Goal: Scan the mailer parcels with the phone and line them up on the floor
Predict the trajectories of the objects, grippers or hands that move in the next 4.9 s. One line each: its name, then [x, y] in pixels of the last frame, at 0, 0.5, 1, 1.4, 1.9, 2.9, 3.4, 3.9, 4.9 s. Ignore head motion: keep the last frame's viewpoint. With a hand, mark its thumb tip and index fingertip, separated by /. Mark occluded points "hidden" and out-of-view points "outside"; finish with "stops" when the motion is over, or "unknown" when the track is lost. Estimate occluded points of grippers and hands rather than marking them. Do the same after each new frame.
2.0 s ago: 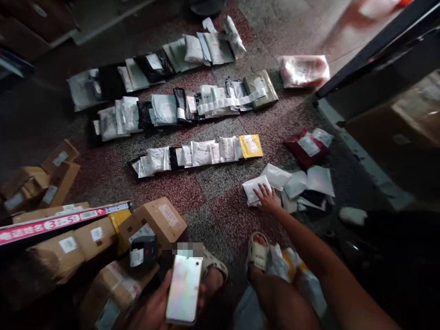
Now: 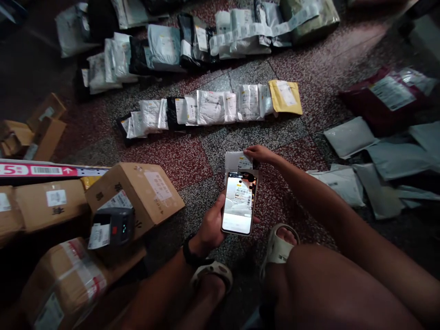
smartphone: [239, 203] [236, 199] [228, 195] [233, 202] [232, 205] [250, 195] [265, 206] [259, 204] [256, 212]
small flat white mailer: [238, 167] [237, 166] [237, 165] [195, 162] [185, 170] [195, 168] stops
flat white labelled mailer: [351, 138] [351, 138] [351, 138] [351, 138] [351, 138] [341, 130] [275, 160] [258, 170] [248, 175]
left hand: [224, 192]/[243, 189] [220, 193]/[240, 185] [237, 211]/[228, 183] [229, 208]/[233, 190] [229, 208]/[229, 185] [242, 194]/[243, 176] [252, 207]/[261, 193] [246, 208]/[252, 192] [240, 217]/[246, 196]
right hand: [243, 152]/[246, 158] [247, 160]/[247, 161] [250, 162]/[248, 162] [206, 150]/[205, 152] [193, 176]/[187, 167] [345, 134]/[339, 134] [286, 166]/[285, 164] [269, 178]/[273, 168] [262, 188]/[262, 189]

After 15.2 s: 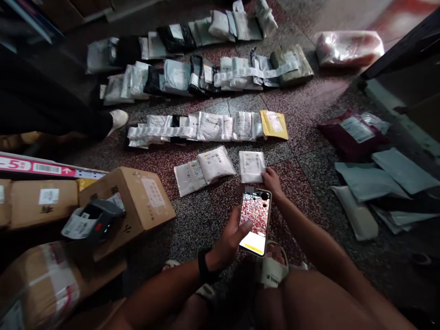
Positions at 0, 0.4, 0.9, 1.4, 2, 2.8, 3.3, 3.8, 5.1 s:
smartphone: [255, 220] [251, 223] [258, 226] [260, 225] [264, 229] [262, 229] [263, 229] [259, 224] [259, 229]
small square white mailer: [252, 167] [228, 159] [234, 161] stops
long narrow white mailer: [356, 213] [356, 213] [371, 211] [318, 208] [275, 186] [274, 187] [277, 187] [288, 197] [247, 164]
left hand: [252, 222]/[254, 210] [249, 222]/[251, 207] [256, 221]/[255, 209] [256, 222]/[258, 211] [254, 224]/[262, 220] [251, 222]/[260, 217] [251, 222]/[260, 217] [254, 224]/[256, 212] [256, 234]/[254, 214]
right hand: [257, 170]/[255, 168] [241, 164]/[242, 158] [351, 218]/[364, 214] [319, 202]/[313, 202] [276, 186]/[267, 185] [279, 185]/[269, 184] [282, 185]/[274, 182] [279, 210]/[276, 204] [263, 176]/[271, 167]

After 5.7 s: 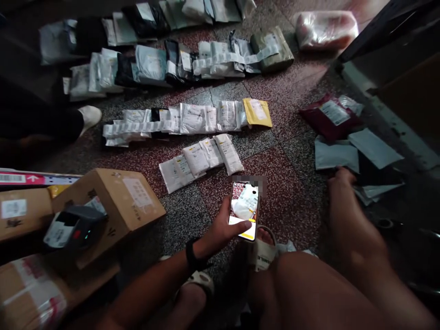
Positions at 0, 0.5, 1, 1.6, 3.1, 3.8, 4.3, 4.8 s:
smartphone: [243, 210] [239, 206] [237, 208] [239, 209] [253, 211] [242, 205] [228, 203] [230, 212]
grey-blue poly mailer: [337, 154] [331, 149] [296, 176] hidden [255, 196] [257, 198] [271, 187] hidden
left hand: [252, 223]/[242, 199] [232, 203]/[237, 194] [230, 203]/[236, 194] [230, 203]/[236, 197] [247, 205]/[251, 204] [239, 202]/[241, 196] [227, 203]/[227, 191] [222, 206]/[229, 197]

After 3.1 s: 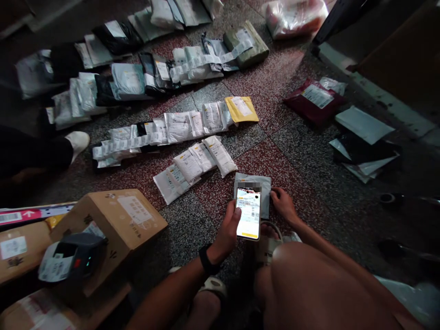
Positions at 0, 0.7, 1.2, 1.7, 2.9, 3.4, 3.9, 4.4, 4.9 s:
smartphone: [248, 211] [235, 207] [221, 208] [223, 217] [232, 203] [231, 206] [232, 209] [242, 212] [244, 215]
grey-blue poly mailer: [253, 193] [255, 195] [265, 182] hidden [236, 150] stops
white mailer with yellow mark: hidden hidden hidden hidden [330, 163] [313, 183] [285, 183] [253, 183] [251, 187]
left hand: [240, 207]/[246, 203] [231, 205]/[234, 197] [218, 208]/[219, 195] [214, 212]/[222, 201] [223, 197]/[226, 190] [223, 201]/[227, 193] [224, 204]/[231, 198] [229, 210]/[237, 202] [230, 211]/[240, 207]
right hand: [272, 192]/[270, 189] [264, 197]/[266, 198] [278, 179]/[276, 175] unknown

